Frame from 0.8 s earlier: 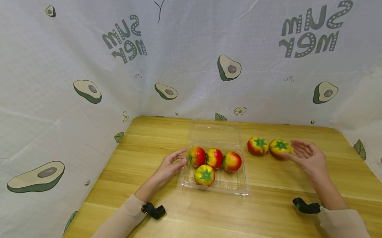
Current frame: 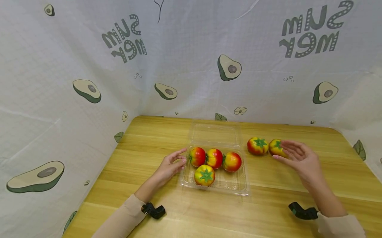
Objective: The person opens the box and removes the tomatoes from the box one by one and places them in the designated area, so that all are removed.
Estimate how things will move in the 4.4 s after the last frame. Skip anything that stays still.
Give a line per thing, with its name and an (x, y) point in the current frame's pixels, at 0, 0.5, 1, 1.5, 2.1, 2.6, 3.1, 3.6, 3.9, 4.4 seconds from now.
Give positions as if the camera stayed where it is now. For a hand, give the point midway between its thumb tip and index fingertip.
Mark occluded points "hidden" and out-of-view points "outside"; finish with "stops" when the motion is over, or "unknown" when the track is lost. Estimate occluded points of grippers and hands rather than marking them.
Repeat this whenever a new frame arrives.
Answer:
right hand: (289, 151) (280, 153) (272, 154) (262, 157) (252, 160) (243, 163) (233, 170) (227, 171) (224, 172) (220, 174)

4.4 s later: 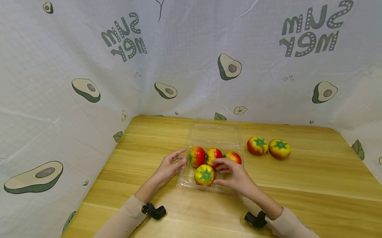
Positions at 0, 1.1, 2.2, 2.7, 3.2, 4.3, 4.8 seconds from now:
red and yellow tomato: (205, 176) (204, 175) (205, 175) (207, 175) (209, 174) (217, 172) (223, 171)
right hand: (220, 173) (213, 175) (214, 176) (216, 175) (218, 174) (227, 173) (234, 172)

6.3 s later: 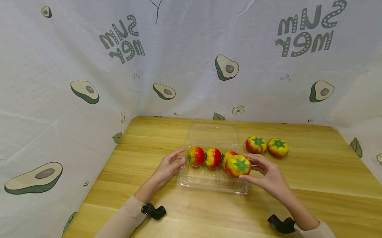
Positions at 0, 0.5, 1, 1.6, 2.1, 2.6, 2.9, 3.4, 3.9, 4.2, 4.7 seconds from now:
red and yellow tomato: (238, 167) (242, 166) (247, 163) (252, 164) (258, 163) (264, 162) (268, 161) (272, 161) (277, 162) (281, 162) (287, 163)
right hand: (249, 167) (254, 167) (259, 165) (264, 164) (270, 164) (277, 164) (282, 162) (286, 161) (290, 161) (294, 162) (299, 162)

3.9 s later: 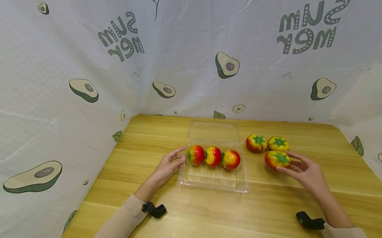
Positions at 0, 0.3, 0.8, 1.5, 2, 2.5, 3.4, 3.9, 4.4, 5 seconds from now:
red and yellow tomato: (278, 161) (281, 161) (287, 161) (295, 161) (300, 158) (302, 156) (305, 151) (307, 149) (304, 147) (302, 146)
right hand: (291, 160) (295, 161) (299, 161) (307, 161) (312, 159) (313, 156) (319, 150) (320, 148) (317, 146) (316, 145)

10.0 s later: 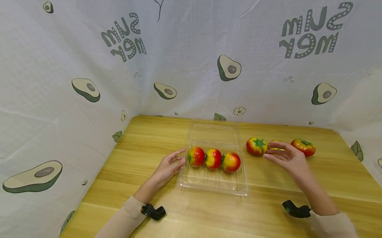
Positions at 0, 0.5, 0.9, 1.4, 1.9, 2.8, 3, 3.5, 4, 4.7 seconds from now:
right hand: (276, 151) (261, 152) (250, 153) (242, 156) (239, 158) (236, 161) (237, 162) (237, 162) (237, 162) (238, 159)

